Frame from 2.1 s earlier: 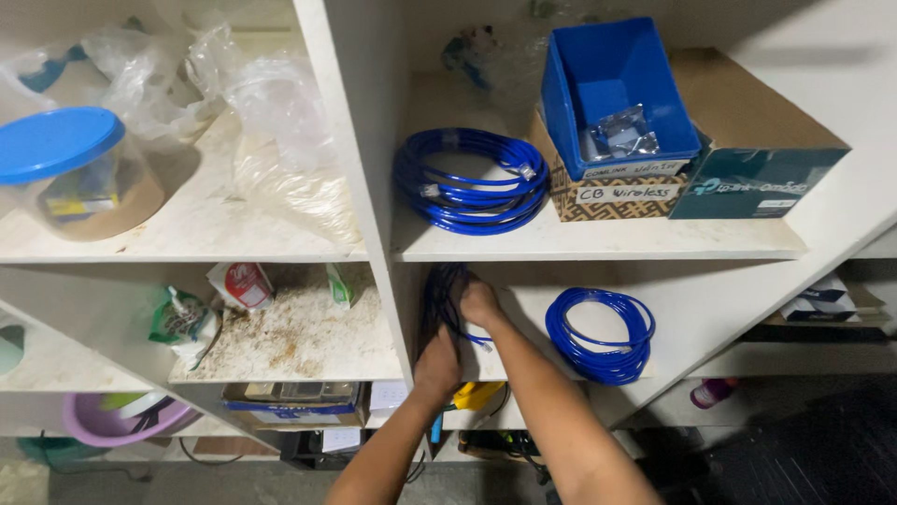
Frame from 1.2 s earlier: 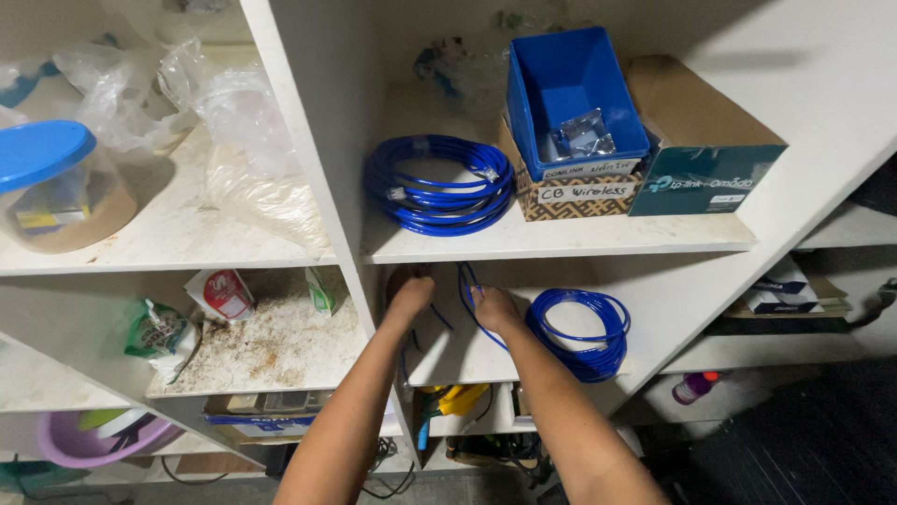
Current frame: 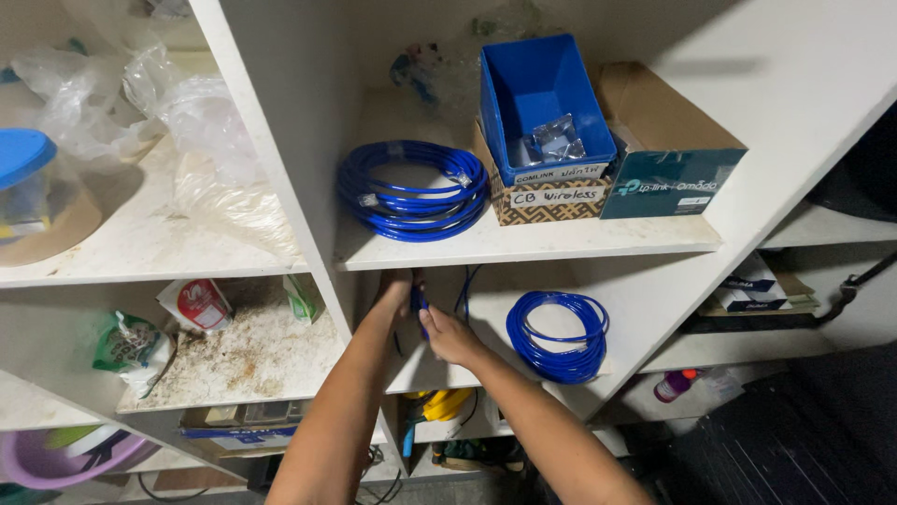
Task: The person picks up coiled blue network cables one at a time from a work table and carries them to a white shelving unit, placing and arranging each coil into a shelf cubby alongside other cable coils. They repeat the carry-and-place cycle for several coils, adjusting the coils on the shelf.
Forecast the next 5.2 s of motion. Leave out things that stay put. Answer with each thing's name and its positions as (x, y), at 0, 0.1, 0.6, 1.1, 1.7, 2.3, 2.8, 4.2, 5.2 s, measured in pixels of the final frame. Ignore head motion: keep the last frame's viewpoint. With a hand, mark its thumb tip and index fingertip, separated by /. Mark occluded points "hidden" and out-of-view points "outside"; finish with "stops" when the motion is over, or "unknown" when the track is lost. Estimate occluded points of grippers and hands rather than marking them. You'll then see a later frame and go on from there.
bundle of short blue patch cables: (421, 299) (418, 299) (419, 296) (426, 300) (420, 305) (446, 309) (452, 311) (424, 283) (413, 276)
left hand: (409, 246)/(421, 258) (413, 245)/(419, 257) (415, 252)/(425, 262) (433, 271)/(436, 279) (412, 293)/(401, 285) (419, 286)/(413, 277) (430, 293)/(426, 283) (455, 292)/(465, 295) (428, 281)/(431, 277)
right hand: (421, 311)/(419, 316) (422, 312)/(418, 320) (421, 317)/(422, 310) (428, 315)/(434, 303) (469, 349)/(472, 322) (480, 350)/(478, 319) (477, 329)/(480, 307) (449, 313)/(451, 302) (435, 299)/(435, 290)

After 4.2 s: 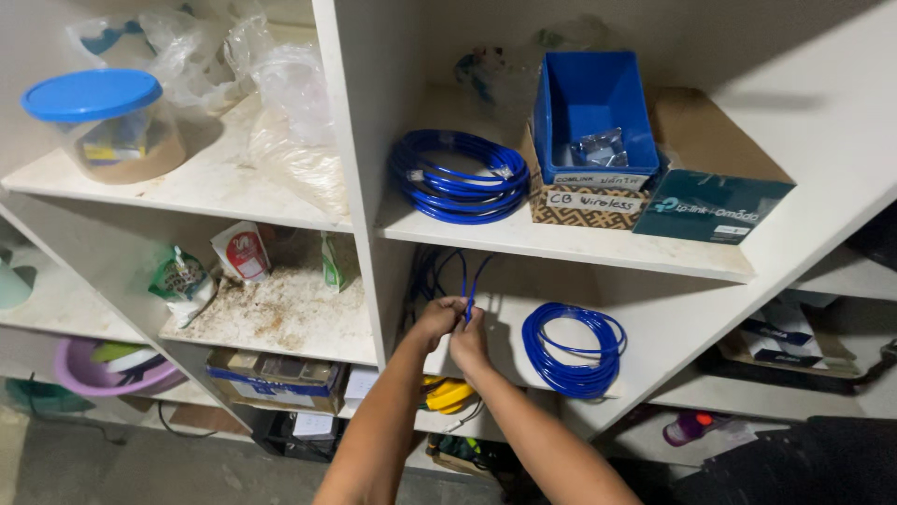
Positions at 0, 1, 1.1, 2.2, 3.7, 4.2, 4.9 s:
bundle of short blue patch cables: (442, 278) (432, 269) (432, 269) (419, 280) (419, 278) (424, 279) (431, 284)
left hand: (470, 292)/(479, 297) (445, 276)/(449, 273) (442, 294)/(446, 288) (423, 326)/(420, 288) (415, 330)/(423, 311) (417, 329)/(415, 309) (437, 312)/(432, 307)
right hand: (461, 311)/(464, 302) (449, 294)/(451, 286) (451, 280)/(453, 272) (424, 272)/(429, 259) (414, 214)/(416, 210) (437, 286)/(429, 287) (453, 301)/(459, 306)

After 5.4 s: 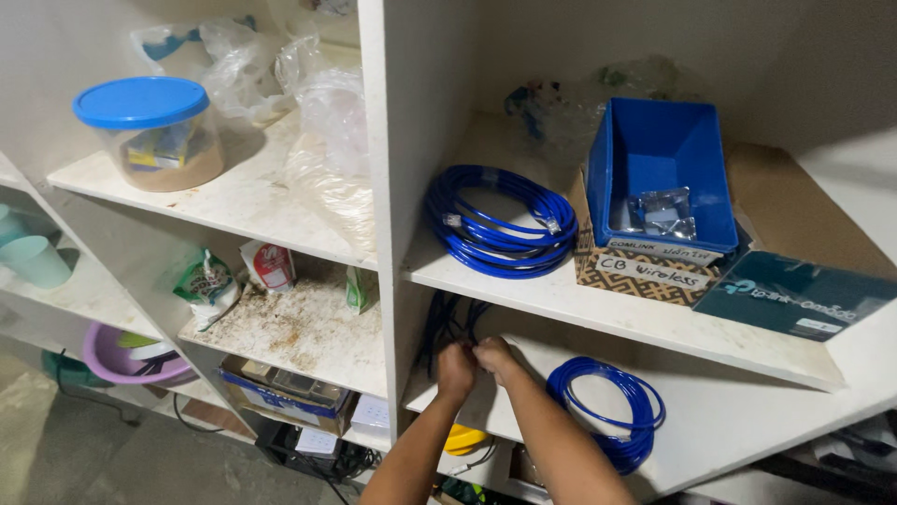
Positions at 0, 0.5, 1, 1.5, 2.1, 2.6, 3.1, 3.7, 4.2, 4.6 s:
left hand: (475, 345)/(476, 339) (447, 370)/(450, 350) (442, 341)/(438, 318) (459, 339)/(461, 328) (450, 343)/(452, 335) (463, 353)/(463, 348) (457, 354)/(452, 343) (466, 358)/(458, 349) (460, 326)/(458, 316) (461, 326)/(455, 326)
right hand: (464, 343)/(466, 354) (468, 349)/(481, 332) (451, 342)/(449, 346) (448, 344)/(444, 341) (470, 311)/(471, 305) (448, 292)/(451, 289) (442, 294)/(446, 289) (441, 303)/(445, 298) (447, 311)/(454, 305) (450, 312)/(454, 308)

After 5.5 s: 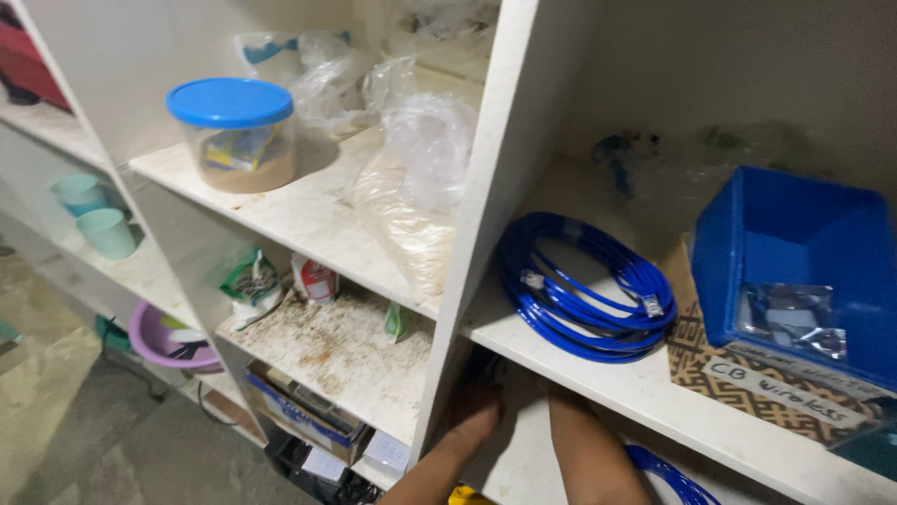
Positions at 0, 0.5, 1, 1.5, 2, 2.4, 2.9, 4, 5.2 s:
left hand: (506, 401)/(503, 378) (491, 409)/(493, 404) (511, 403)/(510, 375) (487, 430)/(484, 420) (452, 479)/(450, 463) (451, 484)/(452, 474) (471, 483)/(470, 477) (407, 499)/(409, 490) (342, 481)/(341, 473)
right hand: (525, 322)/(534, 308) (521, 310)/(529, 299) (492, 364)/(501, 352) (502, 386)/(502, 373) (502, 385)/(495, 365) (516, 383)/(515, 354) (530, 393)/(535, 359) (480, 433)/(482, 419) (458, 424)/(452, 418)

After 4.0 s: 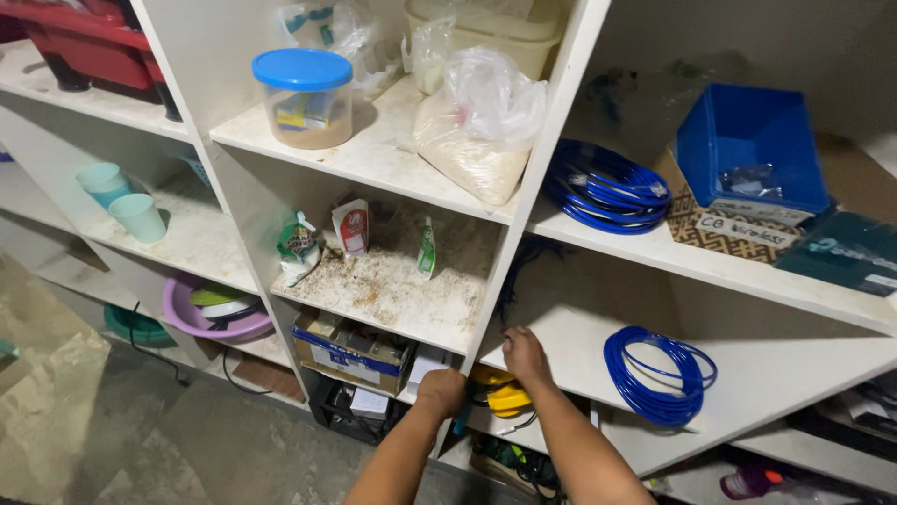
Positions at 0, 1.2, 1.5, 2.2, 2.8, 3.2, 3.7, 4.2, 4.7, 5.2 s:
left hand: (455, 398)/(454, 392) (402, 391)/(397, 387) (377, 388)/(376, 385) (410, 385)/(410, 376) (445, 361)/(449, 337) (436, 395)/(441, 369) (508, 414)/(520, 392) (387, 375)/(391, 322) outside outside
right hand: (507, 336)/(506, 327) (488, 332)/(482, 329) (492, 327)/(492, 320) (488, 339)/(488, 327) (490, 349)/(487, 339) (631, 410)/(632, 367) (605, 390)/(604, 363) (390, 369)/(381, 333) outside/(26, 296) outside

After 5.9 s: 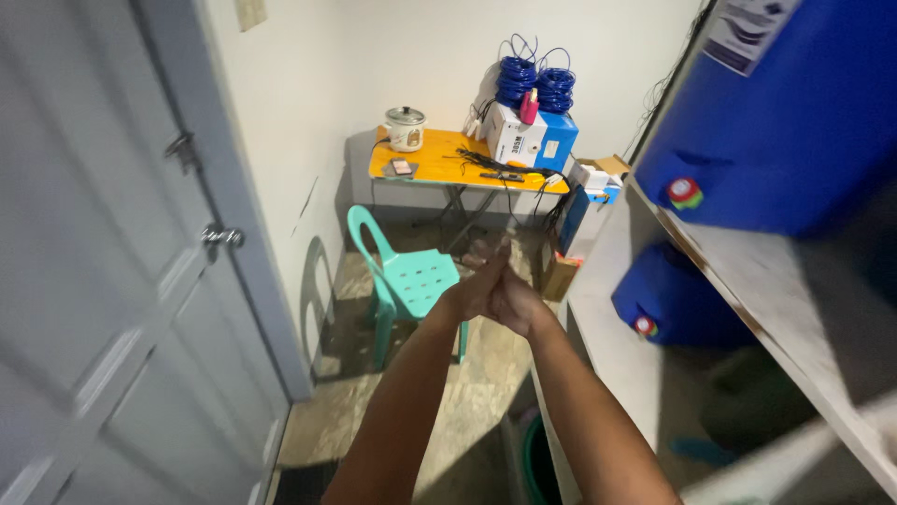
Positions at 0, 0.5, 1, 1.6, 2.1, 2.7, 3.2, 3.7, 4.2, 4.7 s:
left hand: (506, 249)/(508, 258) (502, 221)/(496, 230) (507, 192)/(506, 171) (509, 174)/(516, 154) (503, 166)/(510, 149) (507, 159)/(511, 145) (524, 126)/(521, 122) (512, 107)/(508, 97) (505, 85)/(500, 95) (507, 73)/(502, 86)
right hand: (503, 255)/(476, 255) (480, 212)/(476, 213) (491, 176)/(490, 167) (497, 155)/(497, 150) (492, 150)/(493, 146) (496, 146)/(497, 139) (522, 124)/(529, 111) (523, 100)/(530, 86) (507, 102)/(516, 86) (518, 88)/(513, 78)

